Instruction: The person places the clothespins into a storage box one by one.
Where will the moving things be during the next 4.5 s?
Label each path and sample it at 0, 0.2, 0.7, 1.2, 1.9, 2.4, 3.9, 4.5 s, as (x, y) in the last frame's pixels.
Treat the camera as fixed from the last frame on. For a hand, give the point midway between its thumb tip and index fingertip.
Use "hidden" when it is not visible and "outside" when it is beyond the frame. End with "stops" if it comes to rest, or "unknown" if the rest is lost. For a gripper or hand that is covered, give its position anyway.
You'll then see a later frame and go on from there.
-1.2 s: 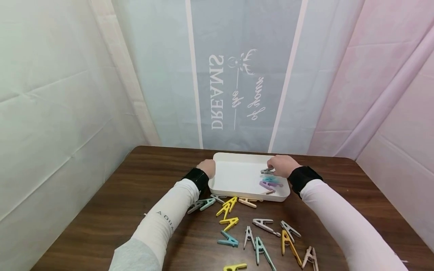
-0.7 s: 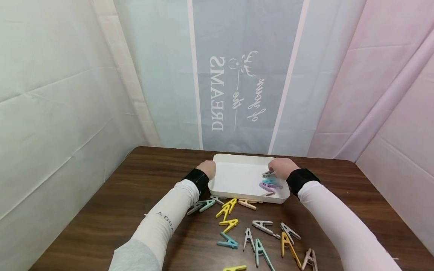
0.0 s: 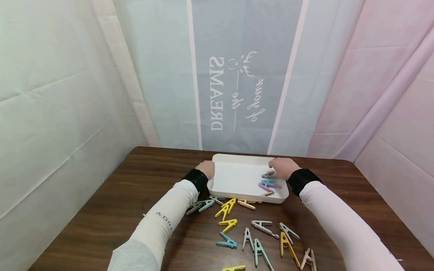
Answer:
pale beige-pink clothespin: (309, 259) (309, 259) (309, 259) (309, 259) (308, 256) (310, 251) (312, 245) (306, 204)
right hand: (277, 172) (278, 169) (291, 201) (321, 267) outside (318, 270) (328, 255) (319, 213)

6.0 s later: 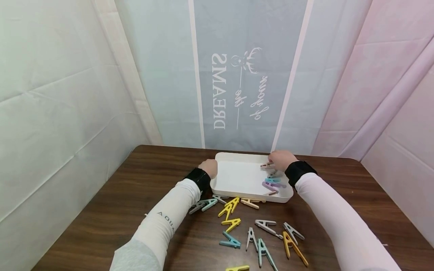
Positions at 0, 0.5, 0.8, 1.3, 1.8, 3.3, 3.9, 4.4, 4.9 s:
orange clothespin: (290, 244) (290, 244) (290, 244) (290, 244) (290, 244) (289, 241) (291, 242) (294, 233) (281, 187)
right hand: (277, 167) (274, 167) (275, 169) (277, 171) (283, 163) (299, 258) (303, 256) (308, 246) (295, 196)

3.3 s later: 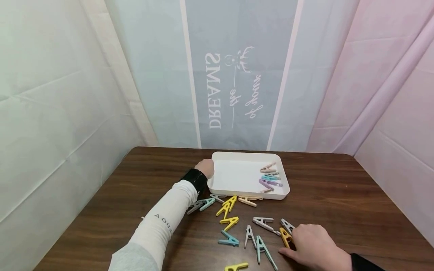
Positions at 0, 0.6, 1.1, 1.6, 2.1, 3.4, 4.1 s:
orange clothespin: (285, 238) (287, 238) (290, 229) (277, 184) (266, 163) (252, 165) (259, 165)
right hand: (295, 254) (299, 252) (304, 241) (290, 193) (275, 168) (262, 165) (268, 167)

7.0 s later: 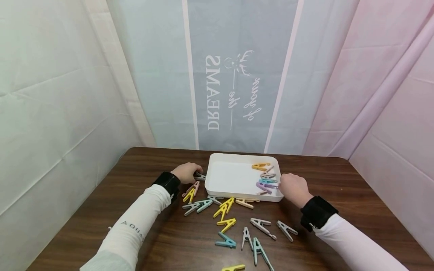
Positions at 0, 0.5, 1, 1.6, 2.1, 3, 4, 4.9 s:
gray clothespin: (200, 177) (200, 178) (198, 171) (216, 160) (227, 167) hidden (219, 166) (219, 166)
left hand: (201, 179) (200, 180) (198, 173) (217, 162) (228, 165) (225, 165) (196, 179) (195, 193)

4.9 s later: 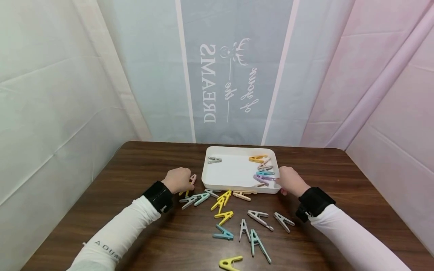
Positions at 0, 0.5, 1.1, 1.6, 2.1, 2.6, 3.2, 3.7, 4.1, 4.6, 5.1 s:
pink clothespin: (193, 179) (193, 176) (202, 157) (222, 157) (222, 165) stops
yellow clothespin: (185, 193) (185, 193) (185, 193) (185, 193) (185, 193) (185, 193) (185, 193) (185, 193) (189, 187) (188, 186) (190, 179)
left hand: (192, 188) (191, 185) (201, 161) (222, 160) (223, 166) (223, 166) (216, 155) (196, 168) (191, 188) (187, 193) (187, 184)

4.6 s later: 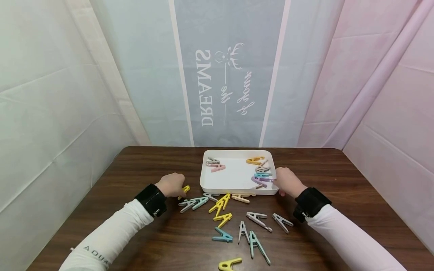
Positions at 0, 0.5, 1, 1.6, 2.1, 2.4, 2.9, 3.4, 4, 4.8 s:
yellow clothespin: (185, 189) (187, 182) (211, 166) (217, 175) (216, 173) stops
left hand: (185, 195) (185, 187) (211, 171) (218, 176) (217, 173) (217, 171) (214, 171) (192, 198) (187, 209) (184, 210)

